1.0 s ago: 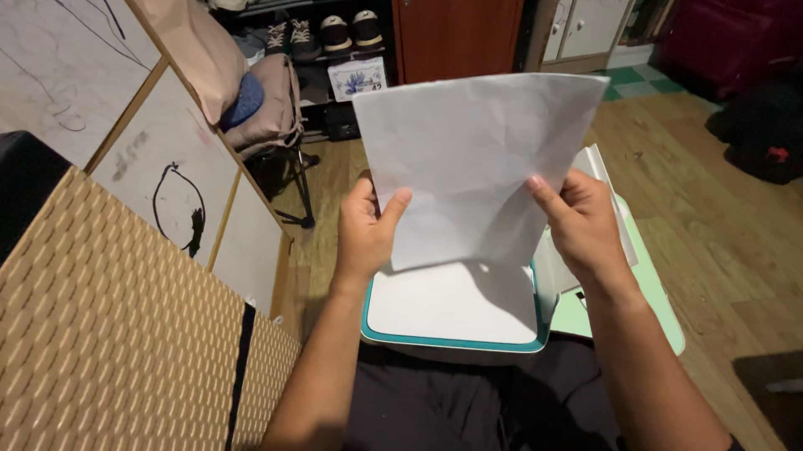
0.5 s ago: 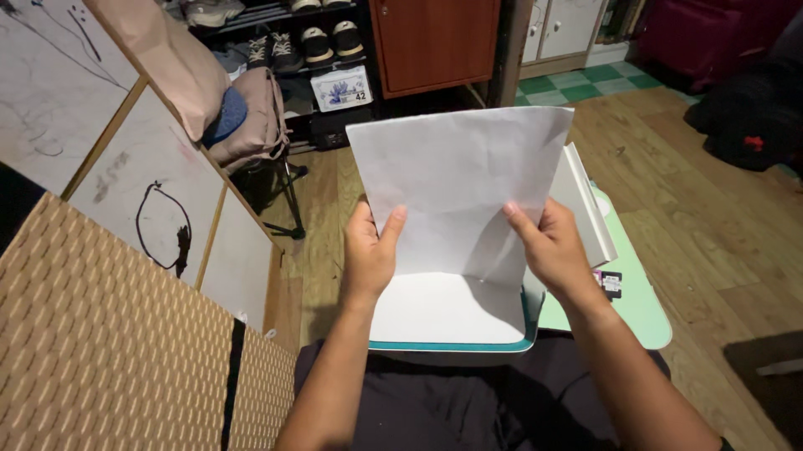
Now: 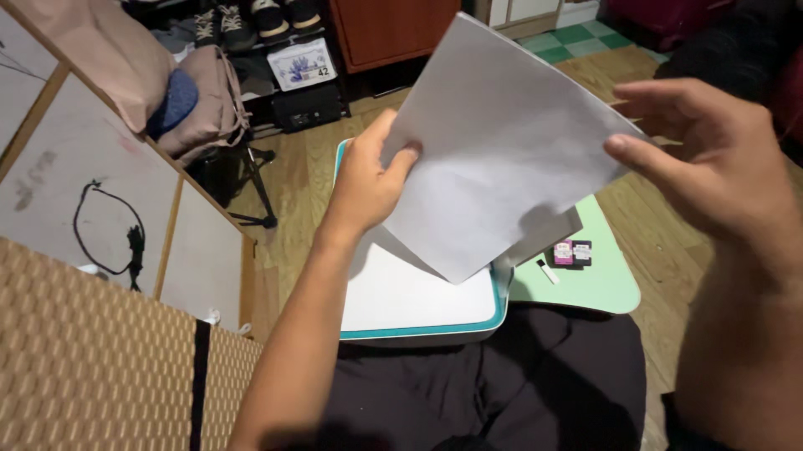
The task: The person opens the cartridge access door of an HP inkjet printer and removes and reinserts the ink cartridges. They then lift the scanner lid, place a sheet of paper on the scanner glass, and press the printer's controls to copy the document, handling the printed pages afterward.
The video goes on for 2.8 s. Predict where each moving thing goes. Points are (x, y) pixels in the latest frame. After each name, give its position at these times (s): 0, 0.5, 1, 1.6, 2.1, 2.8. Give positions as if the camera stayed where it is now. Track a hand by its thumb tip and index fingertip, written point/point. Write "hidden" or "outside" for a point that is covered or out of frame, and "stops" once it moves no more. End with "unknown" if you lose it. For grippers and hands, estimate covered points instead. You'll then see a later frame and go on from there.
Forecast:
white sheet of paper: (496, 150) (585, 154) (670, 101) (647, 162) (592, 171) (540, 184)
translucent printer paper-feed guard flap: (489, 240) (492, 226) (494, 217) stops
left hand: (417, 145)/(417, 118) (481, 127)/(501, 95) (499, 203)/(466, 159) (476, 209)/(458, 156) stops
right hand: (612, 147)/(620, 102) (667, 141)/(671, 140) (684, 109)/(692, 118) (686, 125)/(690, 140) (639, 135)/(642, 140) (612, 156)/(598, 124)

